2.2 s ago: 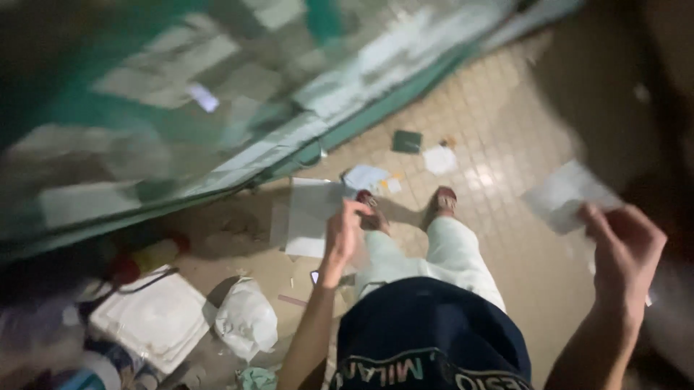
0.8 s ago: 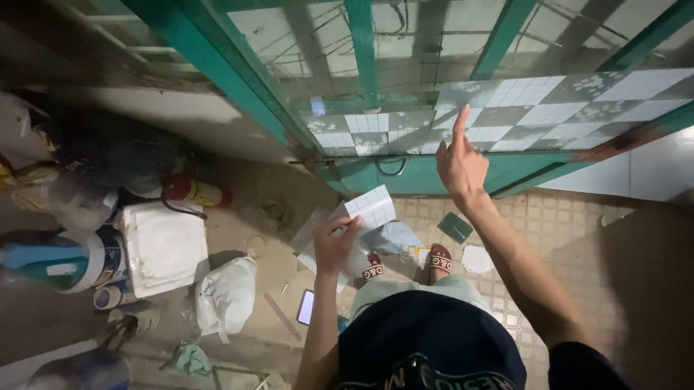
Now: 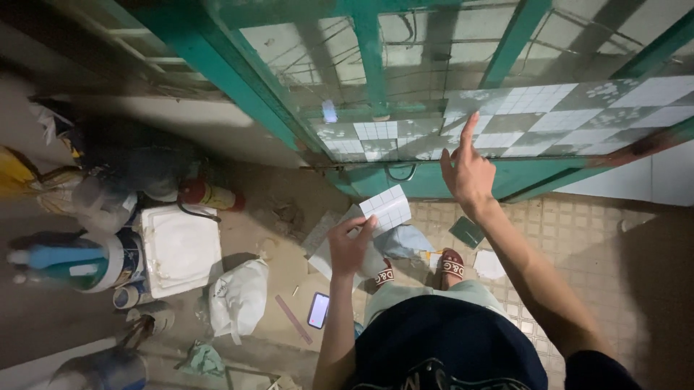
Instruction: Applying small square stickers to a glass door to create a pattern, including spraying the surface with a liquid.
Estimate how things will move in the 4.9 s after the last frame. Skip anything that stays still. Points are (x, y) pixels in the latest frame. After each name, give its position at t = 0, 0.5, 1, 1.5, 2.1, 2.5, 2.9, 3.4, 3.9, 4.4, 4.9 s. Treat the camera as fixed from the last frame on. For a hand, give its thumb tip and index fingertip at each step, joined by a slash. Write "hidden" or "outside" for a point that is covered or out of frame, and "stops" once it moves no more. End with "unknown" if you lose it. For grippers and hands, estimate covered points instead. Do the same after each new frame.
white grid-patterned square sticker: (385, 207) (390, 203) (388, 200) (392, 200) (409, 155) (412, 109) (415, 106) (417, 106) stops
stack of square stickers: (370, 260) (373, 254) (373, 250) (375, 250) (381, 202) (390, 163) (378, 156) (382, 142) stops
left hand: (376, 219)/(376, 222) (381, 213)/(381, 217) (379, 211)/(379, 214) (384, 209)/(382, 213) (393, 164)/(386, 159) (392, 120)/(380, 114) (384, 120)/(365, 131) (394, 108)/(368, 133) (397, 108)/(367, 132) stops
right hand: (448, 155)/(475, 116) (455, 146)/(472, 110) (456, 146)/(471, 110) (476, 149)/(515, 117) (429, 166)/(428, 156) (432, 114)/(436, 117) (437, 108)/(441, 116) (433, 108)/(448, 96) (432, 112)/(463, 83) (437, 109)/(468, 73) (435, 108)/(473, 70)

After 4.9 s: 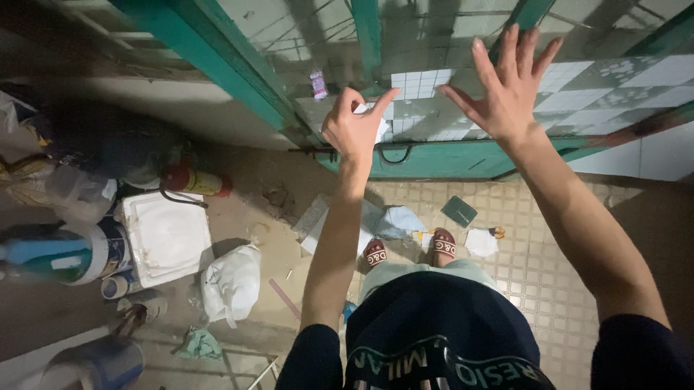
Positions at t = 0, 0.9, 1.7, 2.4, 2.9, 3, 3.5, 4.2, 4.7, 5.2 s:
white grid-patterned square sticker: (420, 85) (418, 84) (355, 116) stops
stack of square stickers: (377, 124) (377, 124) (411, 203) (430, 212) (426, 200) (425, 199) (354, 195) (320, 157) (311, 116) (322, 129)
translucent floral square sticker: hidden hidden hidden hidden hidden hidden (435, 174) (358, 88) (366, 90) (367, 87)
left hand: (396, 88)/(359, 112) (396, 89)/(358, 111) (394, 167)/(390, 177) (418, 207)/(411, 218) (414, 205)/(405, 209) (413, 203)/(405, 207) (333, 194)/(335, 191) (325, 127)/(310, 154) (343, 100)/(302, 115) (346, 105)/(306, 120)
right hand: (432, 85)/(475, 42) (426, 84)/(470, 42) (409, 202)/(415, 205) (448, 206)/(454, 207) (465, 200)/(459, 179) (462, 200)/(459, 178) (455, 177)/(456, 172) (359, 78)/(385, 81) (386, 103)/(469, 46) (379, 101)/(460, 47)

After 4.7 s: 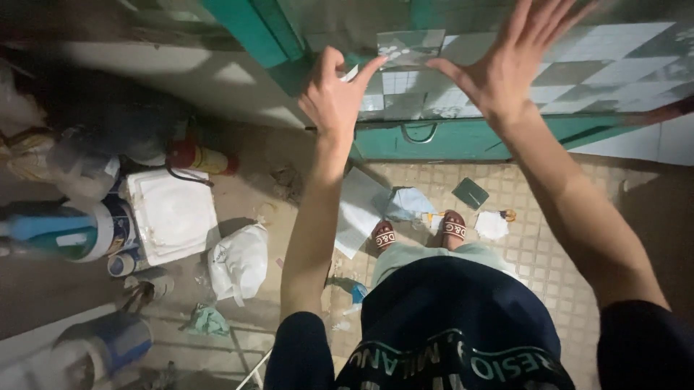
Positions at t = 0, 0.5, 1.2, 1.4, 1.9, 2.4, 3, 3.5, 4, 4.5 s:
stack of square stickers: (349, 75) (359, 92) (358, 86) (361, 86) (357, 79) (359, 78) (361, 87) (370, 86) stops
right hand: (425, 65)/outside (419, 63)/outside (421, 61)/outside (419, 61)/outside (416, 59)/outside (424, 54)/outside (424, 55)/outside (423, 56)/outside (432, 44)/outside (433, 43)/outside

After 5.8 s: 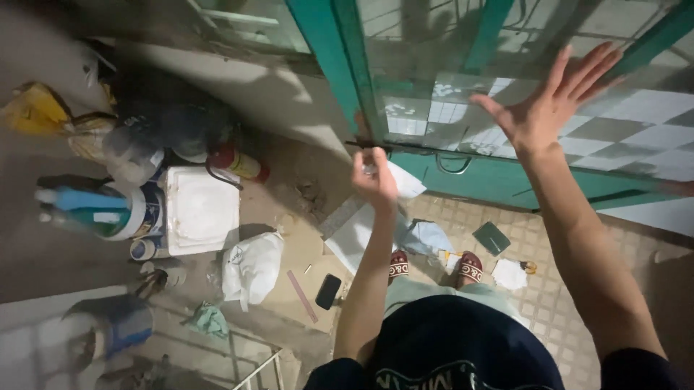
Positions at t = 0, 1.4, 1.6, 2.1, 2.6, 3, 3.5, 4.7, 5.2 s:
stack of square stickers: (402, 181) (400, 199) (378, 191) (362, 224) (354, 164) (356, 126) (361, 121) (364, 117) (364, 114)
white grid-patterned square sticker: hidden (403, 232) (409, 218) (393, 88) (390, 79) (401, 81) (401, 76) (404, 81) (405, 82)
left hand: (372, 151)/(379, 158) (397, 186)/(391, 194) (383, 193)/(381, 194) (360, 202)/(370, 207) (355, 125)/(344, 132) (370, 90)/(321, 86) (380, 87)/(316, 75) (386, 93)/(317, 77) (387, 94)/(318, 76)
right hand: (465, 100)/(566, 50) (403, 235)/(408, 232) (430, 228)/(430, 227) (415, 89)/(412, 80) (414, 83)/(479, 47) (410, 88)/(528, 41) (415, 87)/(528, 41) (412, 98)/(513, 47) (415, 100)/(505, 52)

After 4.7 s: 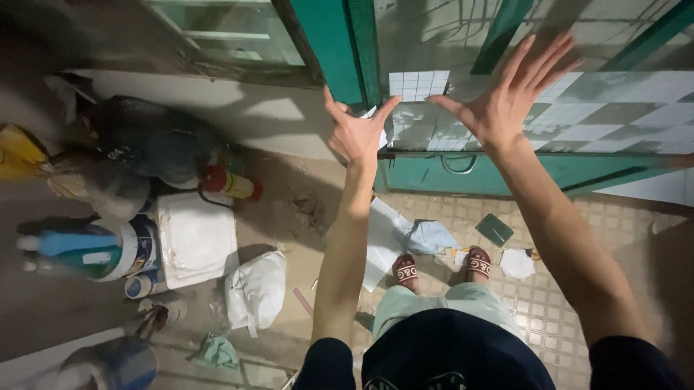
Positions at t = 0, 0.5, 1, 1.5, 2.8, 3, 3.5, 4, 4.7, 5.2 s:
stack of square stickers: (376, 126) (376, 123) (380, 129) (380, 127) (378, 128) (372, 143) (463, 234) (529, 234) (526, 225) (526, 231)
left hand: (397, 99)/(324, 90) (398, 100)/(325, 89) (400, 102)/(324, 88) (402, 103)/(325, 89) (397, 101)/(328, 88) (377, 116)/(327, 103) (440, 196)/(443, 212) (516, 227)/(504, 220) (514, 210)/(498, 213) (516, 218)/(499, 220)
right hand: (424, 101)/(531, 41) (426, 103)/(521, 46) (425, 106)/(519, 47) (430, 94)/(519, 37) (436, 97)/(513, 36) (435, 138)/(512, 68) (472, 249)/(479, 256) (543, 245)/(563, 217) (568, 226)/(567, 224) (554, 228)/(560, 230)

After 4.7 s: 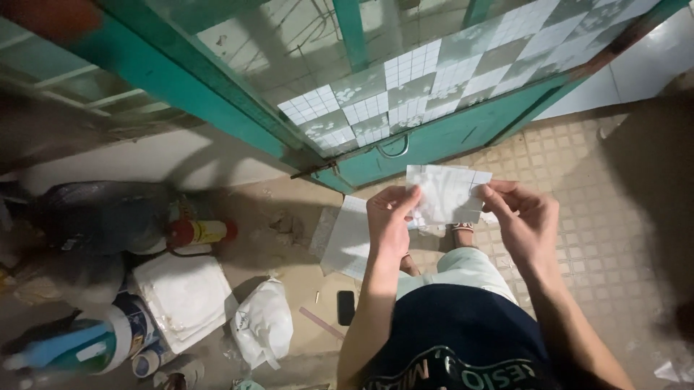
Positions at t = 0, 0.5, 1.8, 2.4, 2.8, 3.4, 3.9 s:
stack of square stickers: (442, 195) (444, 201) (470, 187) (471, 270) (450, 308) outside outside
white grid-patterned square sticker: (460, 193) (457, 202) outside (489, 227) (451, 300) hidden hidden
left hand: (428, 185)/(417, 191) (433, 192)/(420, 198) (456, 154)/(476, 184) (438, 252)/(451, 241) (443, 311)/(442, 311) outside outside
right hand: (476, 185)/(476, 183) (465, 191)/(473, 190) outside (504, 229)/(506, 222) (457, 291)/(463, 294) (413, 369)/(421, 369) (434, 357)/(435, 362)

